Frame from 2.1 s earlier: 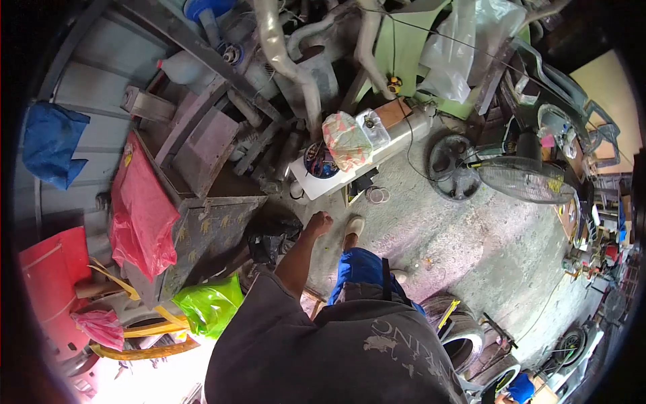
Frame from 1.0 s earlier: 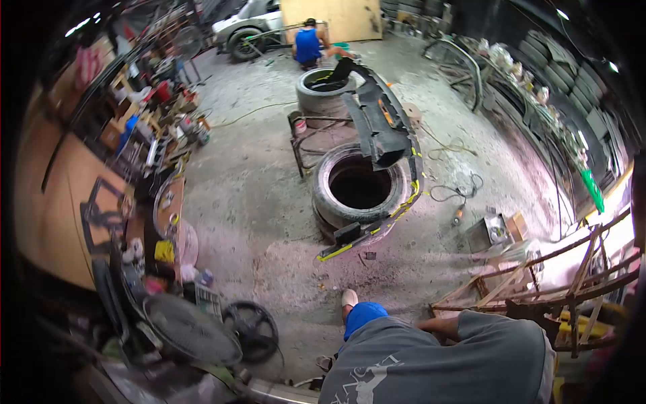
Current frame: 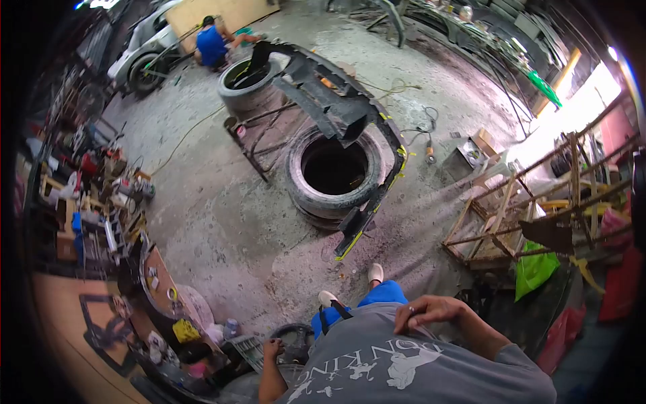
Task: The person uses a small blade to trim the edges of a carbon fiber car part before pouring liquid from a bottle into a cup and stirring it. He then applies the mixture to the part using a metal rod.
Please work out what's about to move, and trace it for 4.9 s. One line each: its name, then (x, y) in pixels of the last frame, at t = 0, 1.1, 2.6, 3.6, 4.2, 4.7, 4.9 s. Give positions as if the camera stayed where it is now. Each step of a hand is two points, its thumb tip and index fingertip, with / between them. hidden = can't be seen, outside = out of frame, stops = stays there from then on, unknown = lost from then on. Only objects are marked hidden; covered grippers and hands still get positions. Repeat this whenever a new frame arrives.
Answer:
left hand: (280, 335)/(281, 337) (374, 265)/(370, 268) (403, 101)/(403, 105) (373, 82)/(378, 86) (365, 72)/(371, 73) (360, 89)/(363, 88) (360, 84)/(362, 84)
right hand: (410, 321)/(398, 324) (540, 255)/(533, 261) (471, 46)/(472, 50) (371, 6)/(373, 9) (347, 3)/(351, 7) (306, 42)/(306, 45) (288, 38)/(286, 39)

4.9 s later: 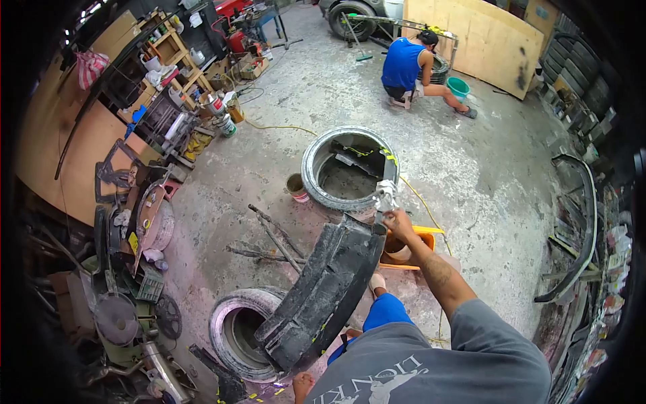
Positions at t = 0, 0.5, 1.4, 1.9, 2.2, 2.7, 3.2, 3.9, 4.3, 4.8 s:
left hand: (307, 372)/(310, 373) (339, 366)/(343, 367) (348, 361)/(353, 361) (366, 384)/(369, 382) outside outside outside outside outside outside
right hand: (380, 220)/(383, 213) (375, 200)/(378, 198) (344, 214)/(344, 212) (356, 309)/(355, 303) (338, 336)/(336, 330) outside outside outside outside (188, 393)/(193, 393)

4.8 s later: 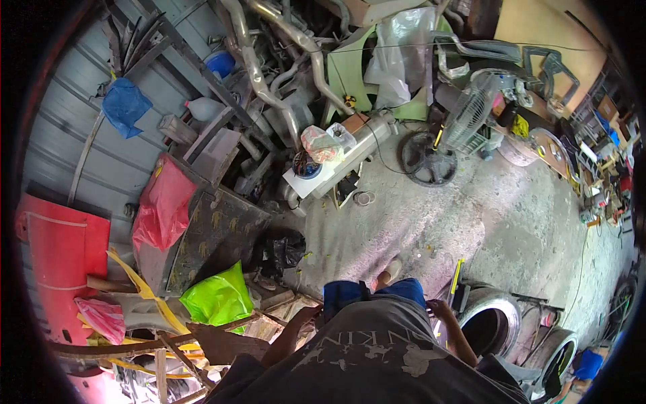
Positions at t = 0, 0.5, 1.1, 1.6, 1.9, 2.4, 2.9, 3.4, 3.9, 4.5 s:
small metal blade: hidden hidden hidden hidden hidden (429, 344) outside outside outside outside
left hand: (319, 300)/(319, 310) (320, 232)/(317, 238) (331, 210)/(325, 212) (405, 208)/(397, 207) (424, 253)/(418, 246) (432, 341)/(428, 337) outside outside outside outside
right hand: (427, 299)/(423, 301) (424, 280)/(422, 280) (383, 289)/(381, 291) (390, 312)/(391, 312) (426, 335)/(423, 333) (343, 323)/(341, 316) outside outside outside outside

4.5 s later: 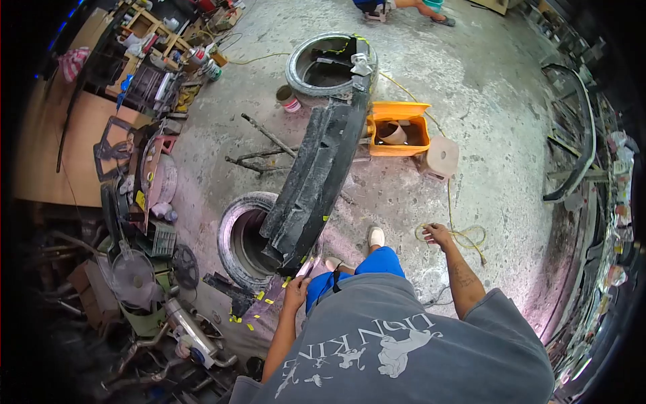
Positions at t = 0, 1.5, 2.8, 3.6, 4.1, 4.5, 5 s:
small metal blade: (306, 269) (301, 244) (326, 143) (350, 115) stops
left hand: (307, 276)/(307, 280) (303, 250)/(308, 250) (325, 143)/(331, 149) (348, 114)/(351, 120) stops
right hand: (424, 223)/(423, 225) (369, 197)/(367, 206) (352, 109)/(372, 102) (360, 111)/(368, 103) stops

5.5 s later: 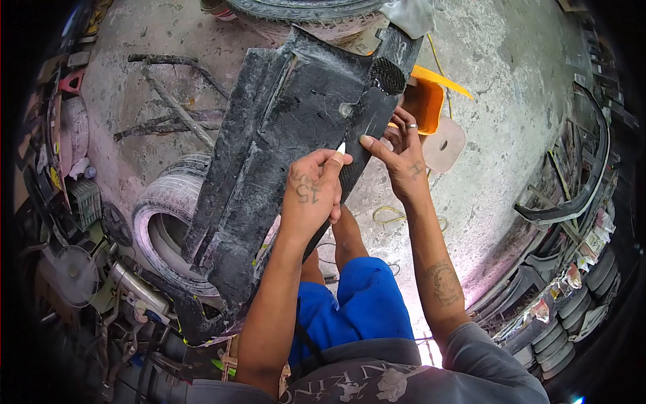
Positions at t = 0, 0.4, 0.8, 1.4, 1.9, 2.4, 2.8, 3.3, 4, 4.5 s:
small metal blade: (341, 149) (341, 148) (341, 148) (341, 147) (320, 193) hidden hidden hidden hidden hidden
left hand: (341, 153)/(349, 160) (342, 151)/(350, 160) (341, 151)/(350, 161) (341, 149)/(348, 161) (316, 196)/(327, 205) (259, 342)/(267, 340) (277, 355)/(283, 354) (300, 366)/(307, 364) (276, 357)/(274, 357) (218, 360)/(225, 362)
right hand: (366, 141)/(389, 104) (366, 141)/(388, 106) (366, 140)/(389, 105) (365, 139)/(389, 104) (374, 141)/(398, 110) (379, 233)/(392, 225) (283, 301)/(290, 286) (296, 318)/(304, 302) (231, 349)/(230, 344) (188, 330)/(190, 324)

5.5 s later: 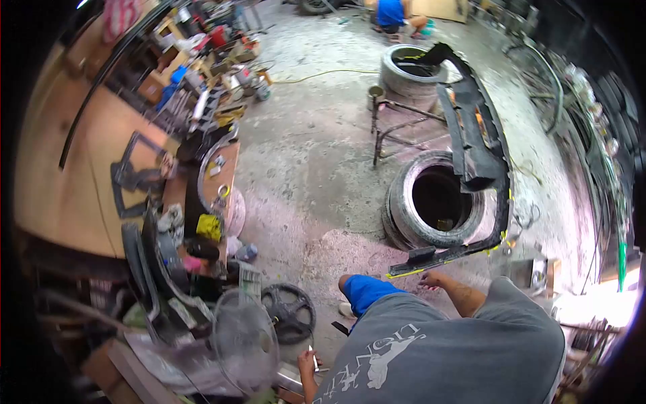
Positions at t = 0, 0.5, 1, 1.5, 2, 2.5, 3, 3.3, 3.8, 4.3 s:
small metal blade: (311, 351) (266, 236) (299, 127) (342, 122) (371, 148) (379, 150) (344, 138) (352, 111) (357, 87) (332, 150)
small clear plastic cup with amber residue: hidden hidden (382, 154) (382, 154) (382, 154) (382, 154) (348, 142) (354, 115) (360, 98) (326, 170)
left hand: (313, 348)/(317, 350) (270, 234)/(270, 236) (297, 128)/(297, 132) (340, 121)/(338, 123) (371, 147)/(368, 150) (380, 151)/(381, 151) (345, 138)/(346, 140) (350, 107)/(352, 112) (355, 84)/(359, 91) (334, 136)/(336, 142)
right hand: (417, 280)/(420, 281) (370, 217)/(373, 223) (379, 165)/(379, 170) (368, 141)/(368, 146) (364, 134)/(363, 139) (373, 133)/(371, 138) (360, 136)/(358, 140) (354, 128)/(356, 129) (361, 97)/(368, 94) (320, 168)/(335, 171)

